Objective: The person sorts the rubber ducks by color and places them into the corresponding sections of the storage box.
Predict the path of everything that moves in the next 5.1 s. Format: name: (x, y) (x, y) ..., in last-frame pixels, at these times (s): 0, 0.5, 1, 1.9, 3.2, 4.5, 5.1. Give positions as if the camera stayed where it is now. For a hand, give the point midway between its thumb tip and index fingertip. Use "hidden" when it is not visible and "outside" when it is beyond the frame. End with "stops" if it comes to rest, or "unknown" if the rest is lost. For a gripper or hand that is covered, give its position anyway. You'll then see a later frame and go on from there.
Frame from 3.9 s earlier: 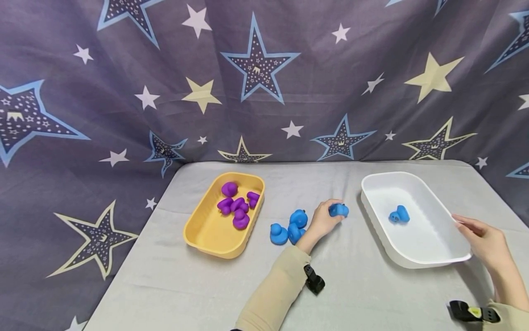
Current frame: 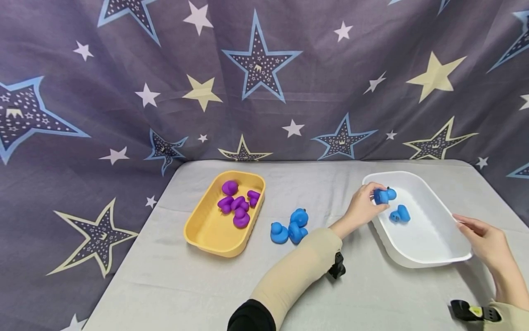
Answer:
blue rubber duck: (384, 196) (384, 210) stops
left hand: (380, 198) (375, 199) (369, 209) (347, 217) (305, 224) (297, 231) (297, 232)

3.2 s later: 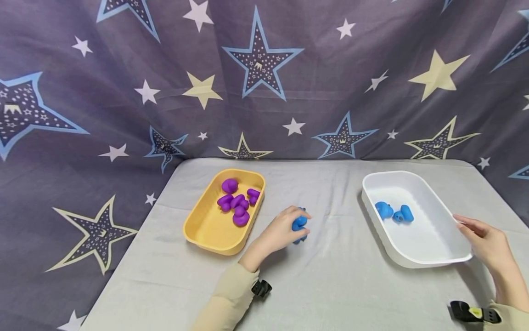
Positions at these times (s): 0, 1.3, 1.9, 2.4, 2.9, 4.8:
blue rubber duck: (298, 231) (298, 231) (298, 231) (298, 232) (301, 230) (347, 227)
left hand: (305, 223) (296, 230) (296, 231) (295, 233) (297, 232) (342, 227)

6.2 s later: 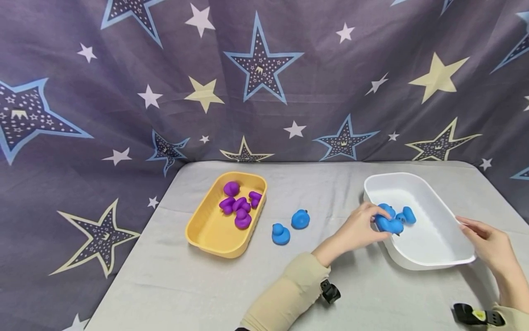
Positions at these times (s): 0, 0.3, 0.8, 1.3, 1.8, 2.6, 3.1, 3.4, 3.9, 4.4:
blue rubber duck: (389, 224) (397, 225) (403, 226) (402, 226) (396, 227) stops
left hand: (383, 227) (392, 228) (398, 228) (398, 228) (391, 224) (369, 220) (351, 219) (341, 217) (325, 214) (312, 211)

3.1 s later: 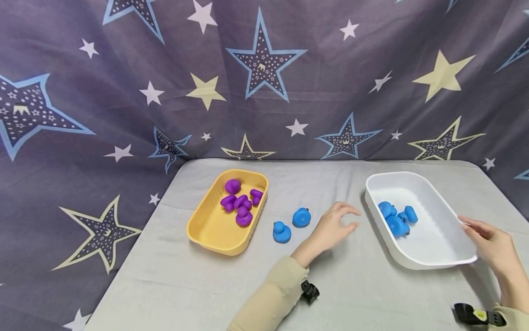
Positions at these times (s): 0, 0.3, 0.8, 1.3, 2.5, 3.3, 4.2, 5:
blue rubber duck: (302, 217) (302, 217) (302, 217) (302, 217) (302, 217) (303, 218) (303, 219) (324, 215)
left hand: (352, 218) (342, 216) (327, 212) (313, 210) (301, 212) (300, 214) (299, 214) (319, 210)

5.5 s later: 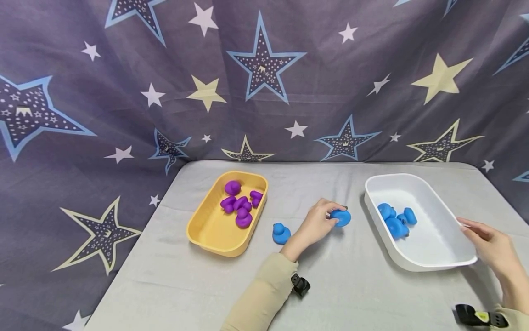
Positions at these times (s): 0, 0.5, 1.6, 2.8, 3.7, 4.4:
blue rubber duck: (341, 218) (358, 219) (407, 234) (416, 248) (405, 245) (405, 245)
left hand: (336, 213) (352, 215) (399, 230) (410, 244) (363, 232) (326, 222)

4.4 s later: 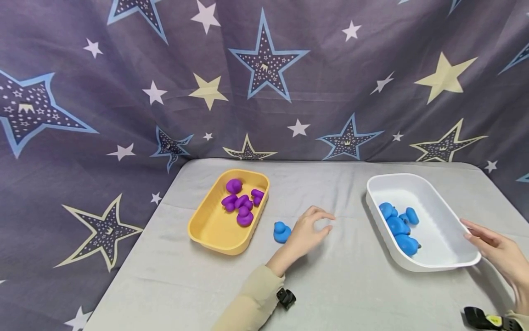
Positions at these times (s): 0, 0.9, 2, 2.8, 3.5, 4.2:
blue rubber duck: (282, 233) (282, 233) (283, 232) (283, 232) (285, 234) (302, 230)
left hand: (327, 221) (294, 221) (280, 224) (278, 225) (279, 227) (297, 223)

